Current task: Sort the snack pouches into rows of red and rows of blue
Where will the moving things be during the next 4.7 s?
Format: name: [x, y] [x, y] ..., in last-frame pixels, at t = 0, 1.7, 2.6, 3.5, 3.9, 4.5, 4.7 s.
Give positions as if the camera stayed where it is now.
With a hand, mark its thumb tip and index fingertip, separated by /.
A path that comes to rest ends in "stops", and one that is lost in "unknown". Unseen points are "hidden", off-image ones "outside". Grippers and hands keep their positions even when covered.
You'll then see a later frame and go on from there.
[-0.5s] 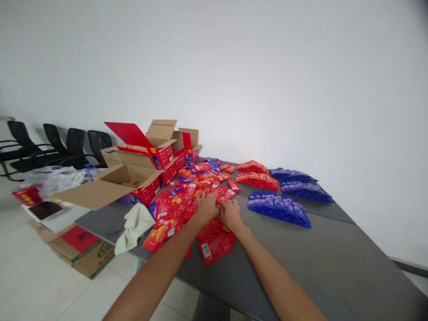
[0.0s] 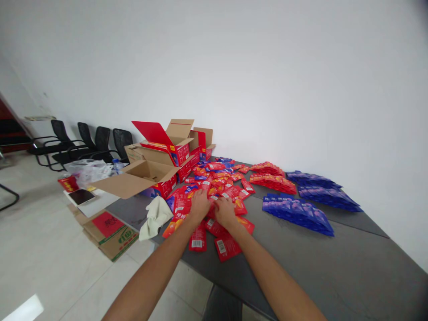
blue snack pouch: [171, 203] [230, 184] [264, 206] [300, 207] [303, 208] hidden hidden
left hand: [206, 198]/[207, 194] [224, 177]/[224, 169] [260, 203]/[255, 202] [293, 208]/[296, 208] [299, 208]/[300, 209] [300, 226]/[291, 204] [295, 224]/[292, 205]
right hand: [217, 206]/[214, 206] [234, 196]/[239, 188] [279, 204]/[282, 211] [311, 208]/[306, 207] [311, 212]/[308, 212] [304, 226]/[311, 209] [305, 226]/[310, 209]

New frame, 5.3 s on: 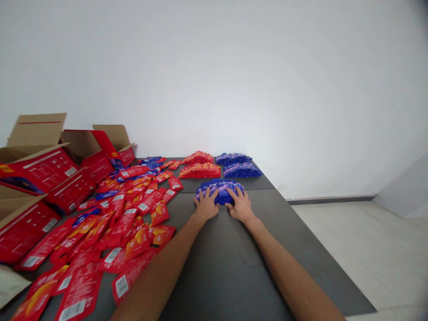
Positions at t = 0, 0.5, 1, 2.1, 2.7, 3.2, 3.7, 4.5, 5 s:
row of blue snack pouches: [221, 191] [240, 188] [249, 186] stops
red snack pouch: [175, 184] [175, 184] [175, 184] [175, 184] [175, 184] [175, 184] [174, 183] [190, 197] [199, 200]
left hand: [218, 205]/[218, 189] [239, 200]/[236, 185] [251, 196]/[247, 182] [253, 195]/[247, 179] [237, 195]/[231, 179] [198, 196]/[193, 184] [173, 195]/[174, 186] [186, 209]/[189, 208] [186, 210]/[193, 206]
right hand: [228, 204]/[228, 188] [247, 199]/[247, 184] [258, 195]/[257, 181] [259, 192]/[259, 177] [246, 190]/[245, 175] [203, 196]/[202, 184] [176, 198]/[172, 185] [193, 216]/[188, 204] [195, 212]/[198, 209]

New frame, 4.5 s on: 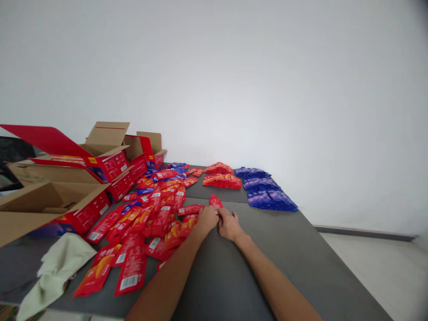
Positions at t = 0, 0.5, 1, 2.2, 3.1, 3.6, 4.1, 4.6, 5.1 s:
red snack pouch: [215, 203] [223, 208] [224, 206] [217, 219] [225, 227] [227, 229] [227, 214] [224, 209] [239, 201]
left hand: [215, 214]/[216, 213] [215, 215]/[220, 212] [222, 210]/[218, 205] [220, 204]/[219, 208] [223, 210]/[223, 217] [226, 212]/[224, 216] [222, 207]/[223, 215] [226, 214]/[225, 216] [223, 215]/[224, 211]
right hand: [221, 221]/[216, 210] [223, 218]/[225, 215] [235, 211]/[231, 212] [221, 219]/[222, 230] [229, 214]/[225, 218] [230, 211]/[228, 217] [232, 210]/[232, 218] [228, 214]/[229, 215] [243, 206]/[243, 205]

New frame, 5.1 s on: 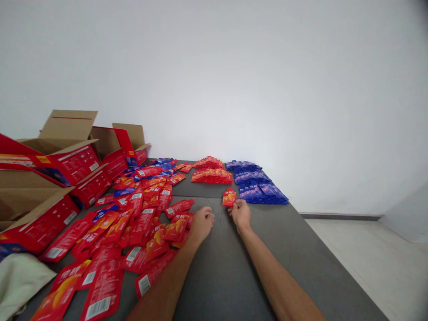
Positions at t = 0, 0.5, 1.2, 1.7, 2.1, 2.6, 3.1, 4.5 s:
red snack pouch: hidden hidden hidden hidden [200, 219] [209, 213] [214, 229] [213, 215]
left hand: [212, 214]/[213, 209] [209, 214]/[213, 211] [203, 222]/[212, 213] [201, 222]/[201, 215] [199, 218]/[198, 211] [207, 208]/[209, 202] [215, 213]/[213, 219] [206, 203]/[207, 213]
right hand: [234, 203]/[234, 202] [233, 201]/[232, 198] [225, 201]/[226, 193] [213, 220]/[210, 215] [209, 230]/[204, 217] [215, 212]/[211, 210] [219, 211]/[216, 217] [221, 209]/[219, 222]

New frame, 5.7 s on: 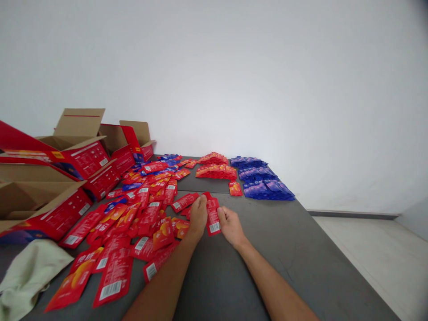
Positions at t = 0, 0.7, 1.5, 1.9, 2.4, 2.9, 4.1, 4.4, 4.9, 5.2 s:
red snack pouch: [212, 215] [224, 198] [229, 214] [227, 208] [229, 187] [229, 186] stops
left hand: [206, 196]/[208, 205] [223, 205]/[224, 204] [226, 222]/[226, 219] [225, 214]/[223, 212] [227, 192]/[223, 186] [227, 190]/[228, 190] [239, 195]/[238, 192] [240, 195]/[239, 191] [242, 195]/[242, 194] [242, 194]/[241, 194]
right hand: [218, 209]/[219, 220] [228, 204]/[223, 211] [238, 200]/[234, 206] [242, 200]/[238, 195] [240, 206]/[239, 195] stops

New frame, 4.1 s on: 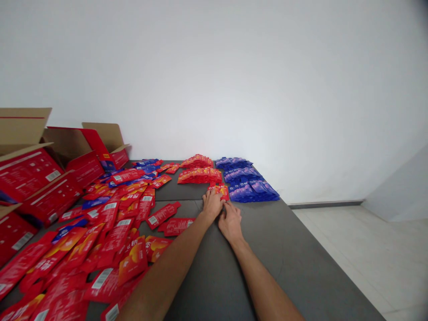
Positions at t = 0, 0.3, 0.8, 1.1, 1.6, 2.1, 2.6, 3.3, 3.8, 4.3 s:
red snack pouch: [178, 226] [178, 226] [178, 226] [178, 226] [178, 226] [178, 226] [179, 227] [207, 211] [199, 212] [206, 223]
left hand: [224, 200]/[223, 196] [225, 200]/[224, 195] [227, 199]/[227, 198] [227, 199]/[226, 198] [227, 200]/[227, 198] [206, 210]/[208, 203] [193, 230]/[195, 215] [190, 214]/[189, 206] [203, 224]/[205, 225] [210, 234]/[211, 230]
right hand: [225, 214]/[223, 202] [226, 213]/[222, 202] [226, 214]/[223, 202] [226, 214]/[223, 202] [226, 214]/[222, 202] [226, 215]/[222, 205] [207, 232]/[199, 218] [219, 210]/[215, 216] [209, 216]/[211, 228] [214, 212]/[214, 224]

